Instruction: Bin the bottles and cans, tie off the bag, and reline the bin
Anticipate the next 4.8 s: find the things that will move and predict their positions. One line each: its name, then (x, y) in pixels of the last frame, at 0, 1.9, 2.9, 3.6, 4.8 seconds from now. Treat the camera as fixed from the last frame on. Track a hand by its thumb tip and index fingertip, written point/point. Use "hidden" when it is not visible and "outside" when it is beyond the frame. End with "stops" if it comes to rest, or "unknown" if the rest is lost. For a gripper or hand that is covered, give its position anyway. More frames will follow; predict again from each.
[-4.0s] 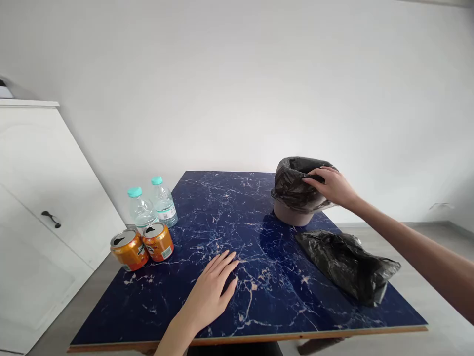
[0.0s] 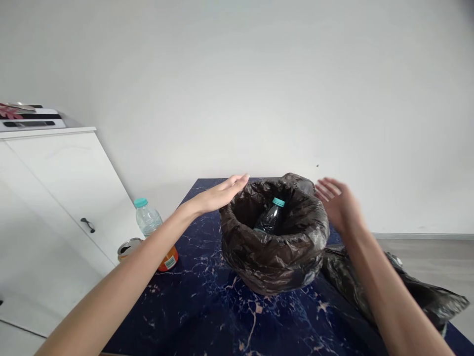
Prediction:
clear bottle with teal cap: (149, 220) hidden (294, 217) stops
orange soda can: (168, 259) (168, 259) (168, 259) (186, 194) (254, 215)
right hand: (326, 178)/(307, 173) (292, 171)/(284, 168) (275, 180)/(271, 180) (270, 185)/(269, 183) (281, 170)/(271, 184)

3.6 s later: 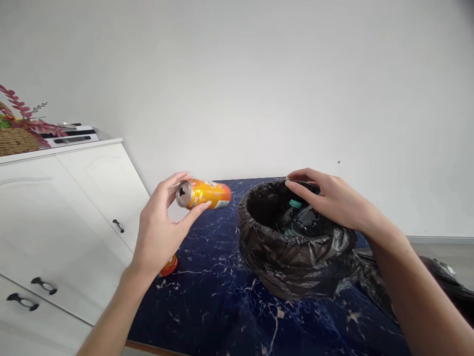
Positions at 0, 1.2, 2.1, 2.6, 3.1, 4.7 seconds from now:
black trash bag: (295, 254) (295, 254) (295, 254) (295, 254) (292, 250) (297, 201)
orange soda can: (204, 195) (272, 214) stops
orange soda can: (169, 265) (169, 265) (263, 183) (288, 216) stops
left hand: (206, 205)/(190, 177) (173, 231)/(148, 219) (276, 190)/(257, 154) (275, 181)/(263, 166) (239, 196)/(248, 216) (196, 181)/(188, 174)
right hand: (288, 183)/(285, 181) (299, 167)/(288, 182) (303, 167)/(292, 181) (323, 155)/(308, 171) unknown

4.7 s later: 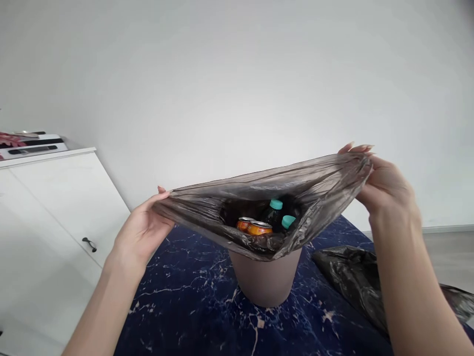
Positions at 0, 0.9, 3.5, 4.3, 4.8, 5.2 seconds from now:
black trash bag: (267, 210) (272, 219) (283, 227) (272, 226) (264, 232) (260, 232)
left hand: (169, 194)/(160, 187) (235, 188)/(244, 174) (287, 241)/(267, 211) (251, 209)/(257, 227) (261, 190)/(268, 194) (271, 195)/(267, 201)
right hand: (352, 156)/(371, 149) (296, 180)/(274, 168) unknown

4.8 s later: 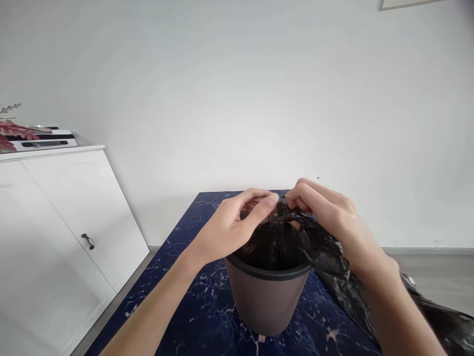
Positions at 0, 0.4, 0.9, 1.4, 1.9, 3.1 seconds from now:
black trash bag: (276, 240) (272, 241) (262, 238) (258, 235) (263, 238) (262, 244)
left hand: (277, 199)/(281, 204) (286, 205)/(280, 211) (259, 196)/(253, 204) (223, 199)/(217, 207) (252, 202)/(244, 202) (271, 206)/(249, 224)
right hand: (305, 214)/(301, 217) (295, 214)/(277, 181) (289, 226)/(254, 214) (291, 224)/(271, 223) (281, 217)/(262, 216) (273, 227)/(275, 214)

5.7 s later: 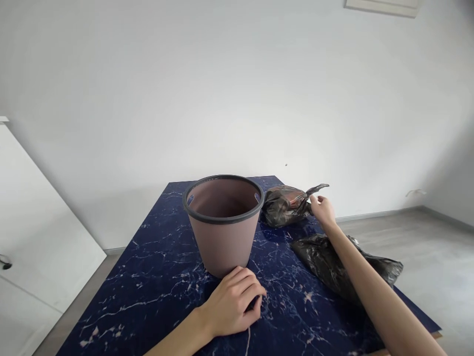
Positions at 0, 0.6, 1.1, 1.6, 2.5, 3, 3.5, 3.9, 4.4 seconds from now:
black trash bag: (285, 206) (296, 204) stops
black trash bag: (337, 265) (346, 290) (313, 253) (301, 278) (300, 283) (329, 297) (377, 304) hidden (443, 329)
left hand: (260, 296)/(266, 299) (262, 302)/(271, 308) (274, 269)/(281, 271) (269, 260)/(277, 260) (272, 246)/(271, 229) (273, 242)/(271, 232) (268, 299)/(270, 258) (366, 313)/(355, 325) (363, 313)/(346, 341)
right hand: (305, 202)/(310, 198) (351, 263)/(359, 265) (347, 280)/(341, 284) (346, 317)/(341, 303) (381, 268)/(377, 237) (385, 281)/(381, 283) (439, 264)/(449, 267) (419, 260)/(437, 295) (393, 256)/(408, 290)

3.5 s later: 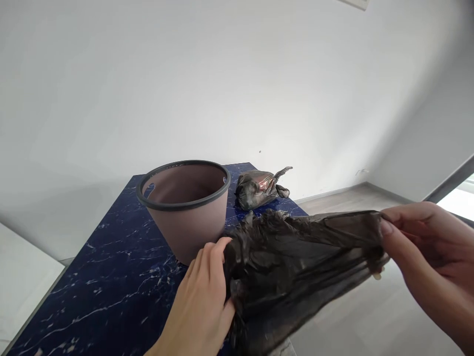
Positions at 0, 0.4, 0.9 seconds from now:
left hand: (234, 283)/(235, 243) (309, 277)/(302, 289) (308, 277)/(294, 306)
right hand: (363, 224)/(371, 225) (347, 222)/(360, 250) (329, 222)/(341, 250)

